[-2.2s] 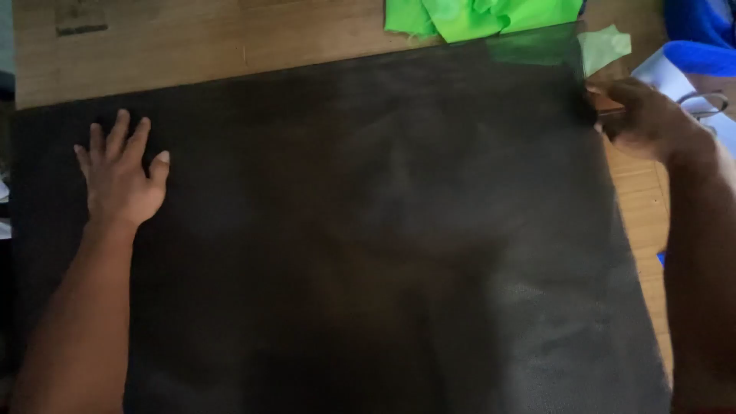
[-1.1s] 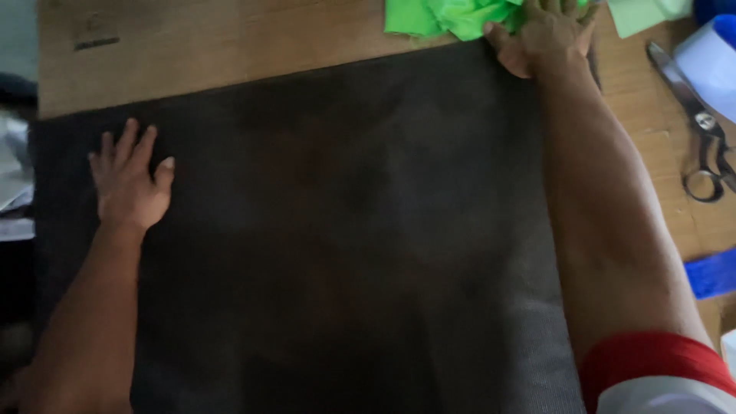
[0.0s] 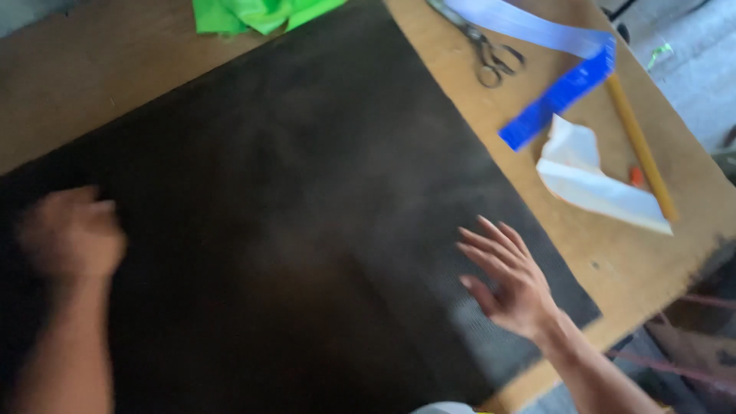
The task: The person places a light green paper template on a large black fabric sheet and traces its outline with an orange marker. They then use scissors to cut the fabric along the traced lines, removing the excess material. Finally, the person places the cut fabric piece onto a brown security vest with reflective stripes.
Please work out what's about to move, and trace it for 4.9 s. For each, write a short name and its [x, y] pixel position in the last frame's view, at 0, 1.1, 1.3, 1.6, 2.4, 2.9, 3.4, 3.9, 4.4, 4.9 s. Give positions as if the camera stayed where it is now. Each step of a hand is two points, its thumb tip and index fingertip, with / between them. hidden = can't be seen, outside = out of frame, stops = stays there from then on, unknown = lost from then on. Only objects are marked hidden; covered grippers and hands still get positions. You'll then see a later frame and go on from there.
light green paper template: [584, 178] [584, 178] [584, 178] [584, 178] [558, 218] [524, 306] [509, 357] [538, 302] [530, 305] [527, 296]
left hand: [115, 209]/[101, 188] [528, 273]/[526, 246] [540, 259]/[540, 238] [538, 151]/[532, 143] [565, 157]/[566, 165] [571, 271]/[576, 275] [594, 366]/[603, 362] [525, 290]/[535, 273] [553, 358]/[559, 341] [549, 343]/[556, 318]
right hand: [459, 280]/[456, 248] [656, 278]/[652, 280] [655, 276]/[651, 278] [656, 277]/[652, 281] [662, 274]/[651, 271] [638, 327]/[626, 323] [565, 358]/[567, 348] [602, 345]/[603, 325] [596, 356]/[597, 351] [597, 350]/[593, 341]

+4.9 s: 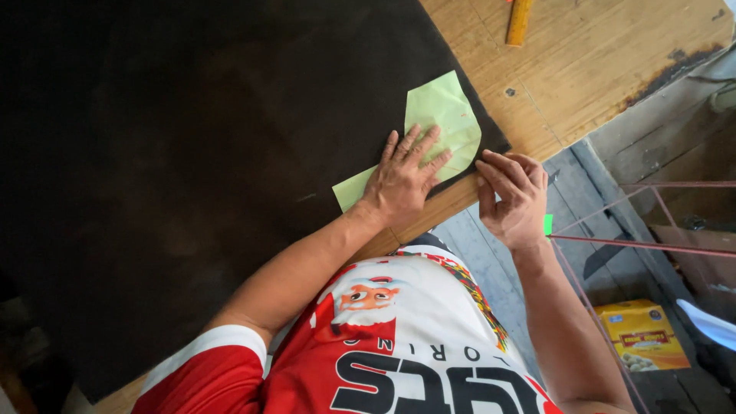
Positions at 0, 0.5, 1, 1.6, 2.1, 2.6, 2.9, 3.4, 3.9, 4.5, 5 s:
light green paper template: [430, 136] [430, 145] [427, 144] [432, 140] [435, 138] [427, 140] [428, 143] [427, 146] [433, 146] stops
left hand: [442, 178]/[450, 152] [368, 189]/[370, 163] [384, 182]/[383, 157] [424, 150]/[431, 128] [436, 151]/[442, 123] [377, 190]/[375, 172] [383, 190]/[376, 184] [387, 176]/[375, 176] [450, 131]/[452, 111] [448, 133]/[450, 107] [448, 138]/[447, 102]
right hand: [480, 175]/[476, 165] [475, 169]/[469, 156] [465, 160]/[464, 143] [451, 160]/[456, 137] [459, 158]/[461, 139] [460, 155]/[460, 140] [461, 152]/[462, 137] [459, 151]/[463, 139] [459, 153]/[465, 139] [461, 158]/[468, 136] [477, 152]/[480, 138]

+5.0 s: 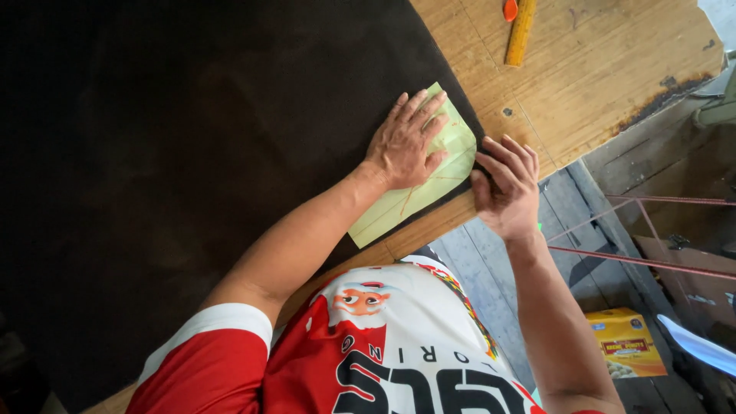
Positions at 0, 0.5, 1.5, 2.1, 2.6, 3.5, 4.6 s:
orange tailor's chalk: [509, 9] [509, 9] [509, 9] [509, 9] [509, 9] [509, 9] [511, 168]
left hand: [444, 153]/[444, 117] [446, 152]/[447, 115] [450, 151]/[456, 115] [447, 159]/[462, 117] [453, 148]/[462, 117] [452, 161]/[459, 118] [455, 169]/[460, 119]
right hand: [472, 170]/[475, 157] [468, 187]/[471, 167] [402, 224]/[396, 213] [435, 199]/[436, 182] [445, 196]/[448, 176] [516, 40]/[523, 14] [512, 169]/[517, 165]

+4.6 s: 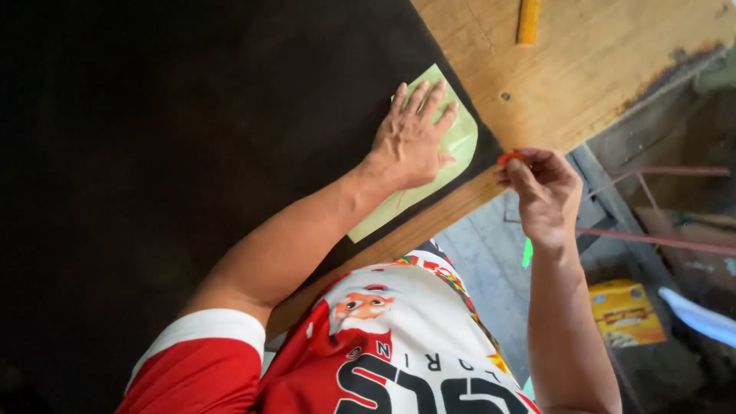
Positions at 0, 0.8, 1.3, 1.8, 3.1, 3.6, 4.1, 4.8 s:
orange tailor's chalk: [509, 159] [486, 169] [482, 164] [475, 161] [468, 108] [455, 92] [439, 68] [460, 5]
left hand: [450, 160]/[452, 107] [453, 168]/[470, 123] [448, 163]/[470, 149] [452, 173]/[473, 157] [454, 175]/[464, 123] [450, 174]/[460, 129] [435, 136]/[447, 120] [453, 177]/[458, 126]
right hand: [511, 159]/[515, 154] [491, 166]/[493, 164] [488, 164]/[489, 160] [485, 159]/[484, 160] [479, 105]/[473, 105] [465, 89]/[462, 87] [445, 67]/[446, 65] [469, 9]/[478, 7]

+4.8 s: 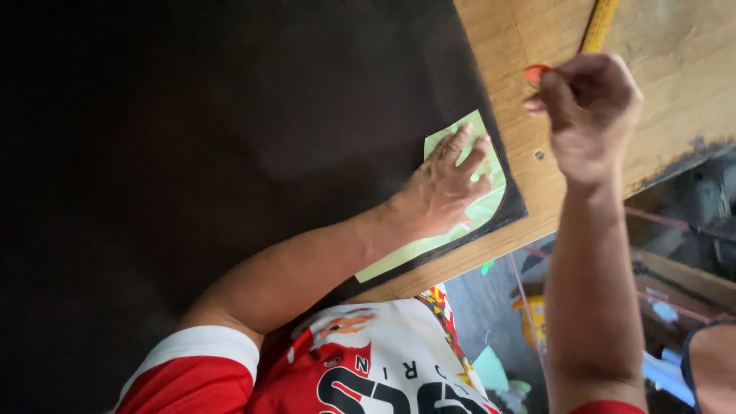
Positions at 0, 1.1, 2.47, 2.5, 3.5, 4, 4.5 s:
orange tailor's chalk: [537, 74] [512, 192] [469, 94] [469, 95] [451, 111] [421, 132] [408, 150]
left hand: [469, 226]/[488, 179] [485, 140]/[487, 140] [477, 144]/[473, 122] [477, 144]/[473, 122] [478, 146]/[474, 130] [473, 146]/[469, 125] [483, 148]/[474, 130]
right hand: [540, 75]/[552, 79] [522, 186]/[513, 189] [475, 90]/[466, 84] [474, 91]/[466, 85] [456, 101]/[452, 102] [422, 122]/[418, 129] [406, 144]/[408, 146]

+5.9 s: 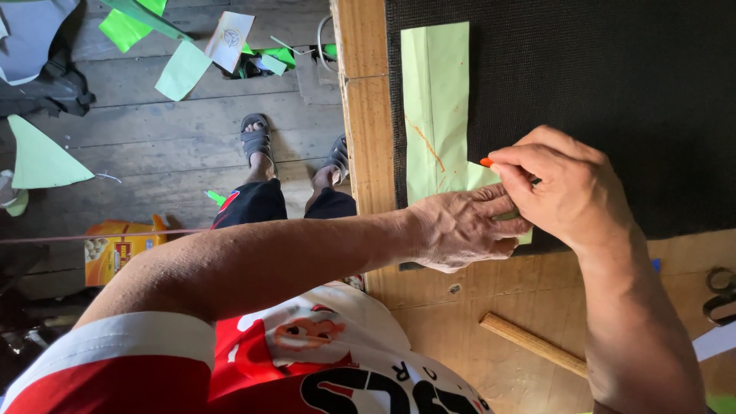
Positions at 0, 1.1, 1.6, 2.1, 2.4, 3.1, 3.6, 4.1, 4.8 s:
orange tailor's chalk: [489, 162] hidden [486, 195] [478, 153] [472, 149] [472, 144] [479, 56] outside [478, 125]
left hand: [471, 249]/[498, 248] [474, 244]/[480, 242] [454, 172]/[452, 115] [451, 169]/[451, 122] [452, 169]/[451, 122] [452, 167]/[451, 120] [452, 166]/[451, 120] [450, 172]/[455, 126] [445, 172]/[457, 120]
right hand: [496, 157]/[495, 158] [509, 197]/[497, 192] [495, 200]/[492, 192] [476, 161]/[486, 147] [478, 157]/[482, 147] [481, 146]/[476, 147] [483, 63]/[485, 52] outside [482, 135]/[485, 119]

